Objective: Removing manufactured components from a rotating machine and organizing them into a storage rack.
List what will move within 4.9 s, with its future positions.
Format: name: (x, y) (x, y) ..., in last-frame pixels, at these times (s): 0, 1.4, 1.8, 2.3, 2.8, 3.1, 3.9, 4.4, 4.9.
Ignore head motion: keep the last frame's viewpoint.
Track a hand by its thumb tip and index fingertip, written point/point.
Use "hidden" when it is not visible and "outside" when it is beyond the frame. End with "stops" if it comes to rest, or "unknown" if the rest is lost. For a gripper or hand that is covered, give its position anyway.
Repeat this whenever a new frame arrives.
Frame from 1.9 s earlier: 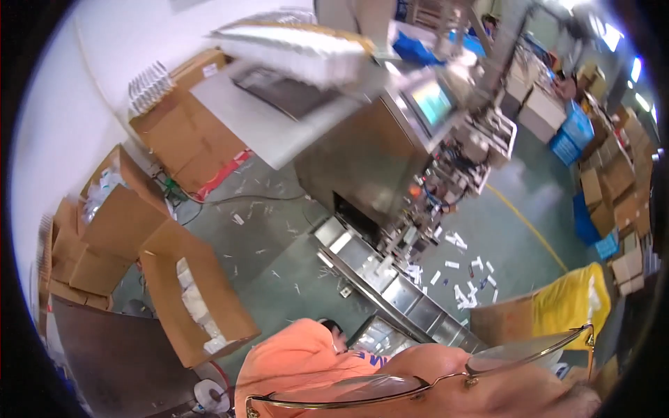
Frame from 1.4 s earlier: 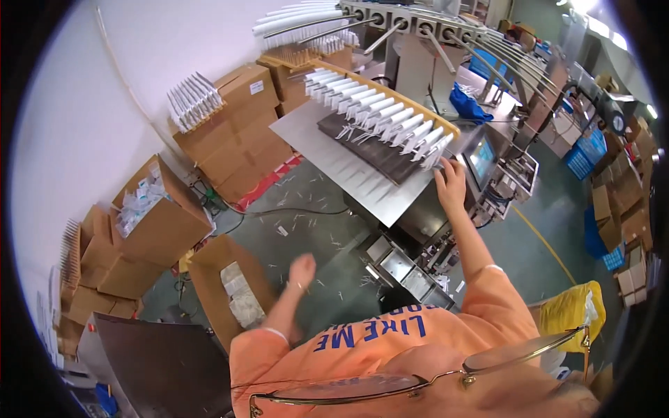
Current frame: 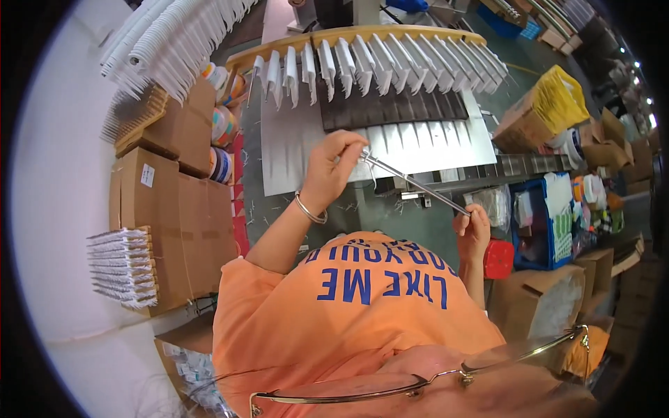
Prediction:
long metal transfer rod: (415, 184) (404, 191) (406, 191) (330, 194) (316, 182) (282, 162) (230, 154) (231, 136) (269, 155)
left hand: (355, 148)/(362, 146) (328, 174)/(330, 165) (331, 183)/(328, 165) (314, 167)/(327, 193) (231, 186)/(242, 183) (66, 258)/(47, 246) (224, 130)/(233, 128) (272, 77)/(282, 78) (275, 68)/(285, 67)
right hand: (476, 211)/(468, 207) (483, 212)/(474, 212) (473, 205)/(464, 206) (383, 243)/(366, 226) (341, 289)/(343, 266) (315, 284)/(318, 264) (252, 225)/(252, 215) (247, 177)/(240, 169) (301, 289)/(289, 277)

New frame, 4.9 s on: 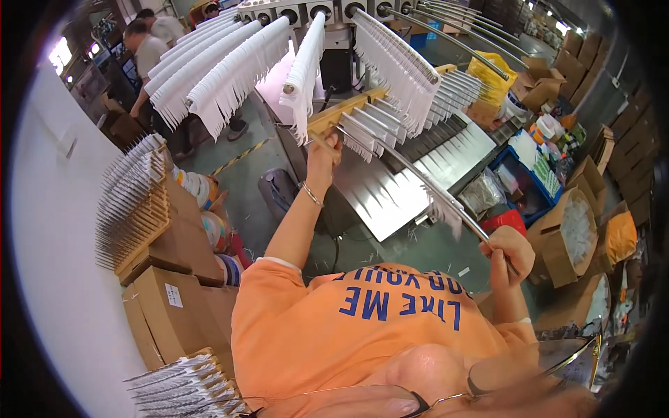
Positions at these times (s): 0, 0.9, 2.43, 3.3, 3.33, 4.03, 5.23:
long metal transfer rod: (423, 180) (431, 160) (510, 201) (509, 80) (502, 74) (467, 50) (559, 213)
row of white plastic packets: (359, 139) (407, 165) (502, 211) (486, 86) (477, 82) (452, 61) (354, 77)
left hand: (330, 132)/(336, 130) (354, 127)/(357, 122) (466, 155)/(470, 148) (447, 194)/(468, 184) (440, 199)/(460, 191) (347, 234)/(353, 231) (343, 206)/(349, 204)
right hand: (500, 243)/(492, 241) (473, 197)/(470, 192) (559, 244)/(554, 240) (572, 144)/(564, 134) (564, 134)/(555, 125) (551, 100)/(532, 113) (597, 293)/(586, 285)

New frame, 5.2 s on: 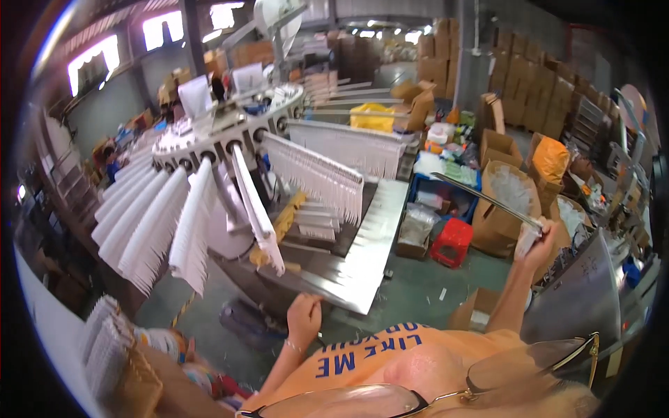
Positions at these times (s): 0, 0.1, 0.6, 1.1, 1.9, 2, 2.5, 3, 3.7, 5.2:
long metal transfer rod: (489, 201) (475, 215) (374, 233) (377, 227) (384, 221) (389, 222) (393, 223) (407, 213) (379, 221) (391, 210)
row of white plastic packets: (306, 230) (306, 230) (306, 230) (308, 234) (371, 227) (382, 232) (392, 232) (401, 223) (377, 229) (387, 220)
left hand: (317, 303)/(321, 299) (314, 291)/(317, 287) (286, 234)/(286, 232) (291, 236)/(292, 229) (325, 234)/(324, 226) (334, 238)/(331, 229) (325, 230)/(325, 224) (337, 236)/(330, 225) (326, 236)/(314, 206) (332, 233)/(318, 199)
right hand: (557, 224)/(544, 228) (538, 233)/(524, 235) (451, 244)/(443, 237) (428, 232)/(424, 229) (433, 224)/(428, 228) (445, 224)/(439, 228) (460, 219)/(452, 223) (475, 216)/(463, 221) (444, 212)/(433, 217) (464, 207)/(449, 210)

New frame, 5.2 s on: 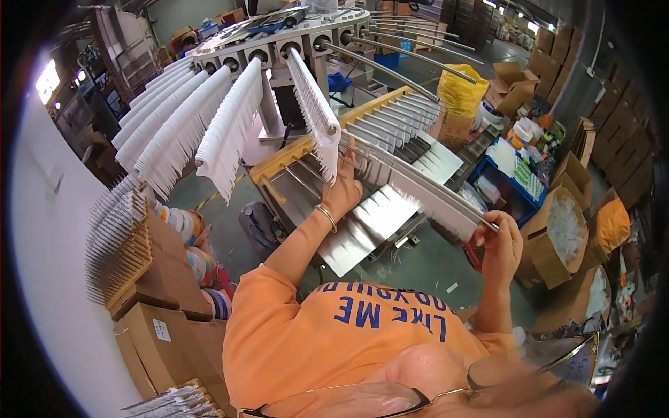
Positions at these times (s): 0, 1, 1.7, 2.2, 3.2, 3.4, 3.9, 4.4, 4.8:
long metal transfer rod: (423, 181) (463, 229) (519, 185) (473, 125) (400, 74) (414, 79) (503, 140) (461, 200) (431, 176)
row of white plastic packets: (418, 190) (454, 243) (501, 197) (447, 143) (380, 88) (383, 85) (390, 91) stops
row of white plastic packets: (371, 138) (371, 138) hidden hidden hidden hidden hidden hidden (343, 152)
left hand: (356, 179)/(353, 137) (407, 176)/(413, 159) (430, 121)/(446, 106) (400, 188)/(415, 161) (302, 253)/(306, 250) (300, 252)/(305, 250) (308, 246)/(313, 244) (342, 195)/(344, 182) (328, 147)/(335, 149)
right hand: (504, 219)/(488, 213) (523, 271)/(524, 263) (578, 268)/(574, 251) (552, 206)/(548, 189) (508, 119)/(479, 135) (522, 131)/(492, 143) (582, 207)/(557, 211) (520, 259)/(507, 251) (482, 212)/(478, 204)

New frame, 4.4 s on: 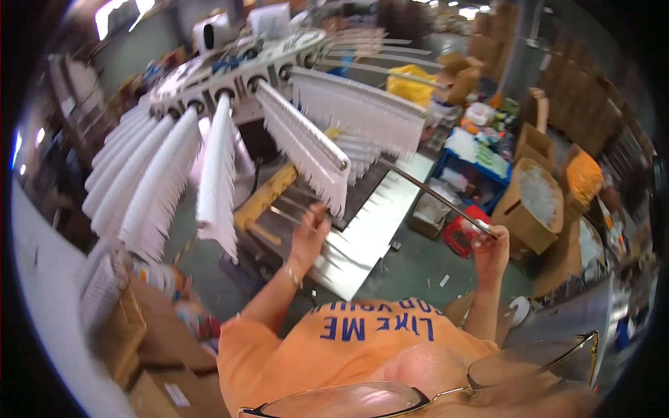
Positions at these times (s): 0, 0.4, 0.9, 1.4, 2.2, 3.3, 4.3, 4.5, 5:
long metal transfer rod: (439, 199) (409, 185) (418, 186) (421, 179) (421, 177) (467, 183) (403, 80) (383, 75) (378, 73)
row of white plastic packets: hidden (313, 179) (398, 194) (408, 191) (432, 189) (468, 189) (391, 93) (384, 92) (379, 87)
left hand: (323, 222)/(322, 209) (298, 178)/(305, 178) (341, 193)/(342, 186) (345, 183)/(342, 174) (368, 192)/(370, 156) (413, 149)/(417, 146) (400, 187)/(411, 166) (368, 221)/(377, 211) (339, 246)/(343, 241)
right hand: (508, 237)/(494, 233) (464, 206)/(459, 199) (459, 200)/(455, 195) (460, 196)/(458, 190) (487, 194)/(480, 186) (522, 204)/(519, 197) (462, 96)/(454, 92) (460, 90)/(448, 92) (460, 85)/(449, 102)

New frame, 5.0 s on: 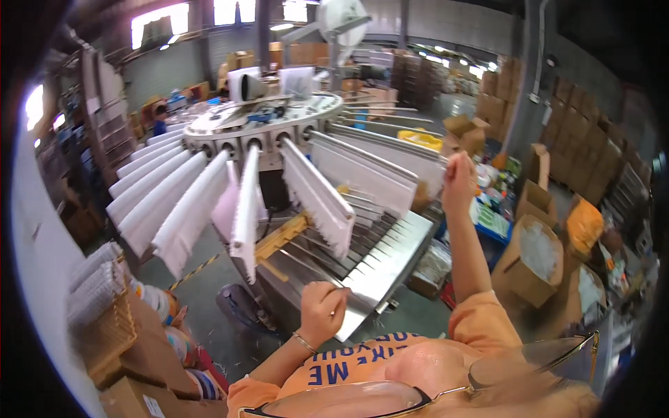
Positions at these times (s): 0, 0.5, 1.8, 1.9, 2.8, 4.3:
long metal transfer rod: (392, 141) (406, 149) (412, 220) (411, 218) (433, 220) (467, 231)
row of white plastic packets: hidden hidden (344, 221) (357, 220) (435, 226) (464, 239)
left hand: (342, 298)/(347, 293) (341, 296)/(345, 291) (332, 223)/(326, 214) (347, 230)/(343, 218) (358, 232)/(351, 215) (422, 212)/(426, 208)
right hand: (464, 154)/(453, 170) (479, 160)/(467, 173) (440, 232)/(436, 225) (436, 234)/(433, 225) (469, 237)/(467, 230) (516, 240)/(513, 235)

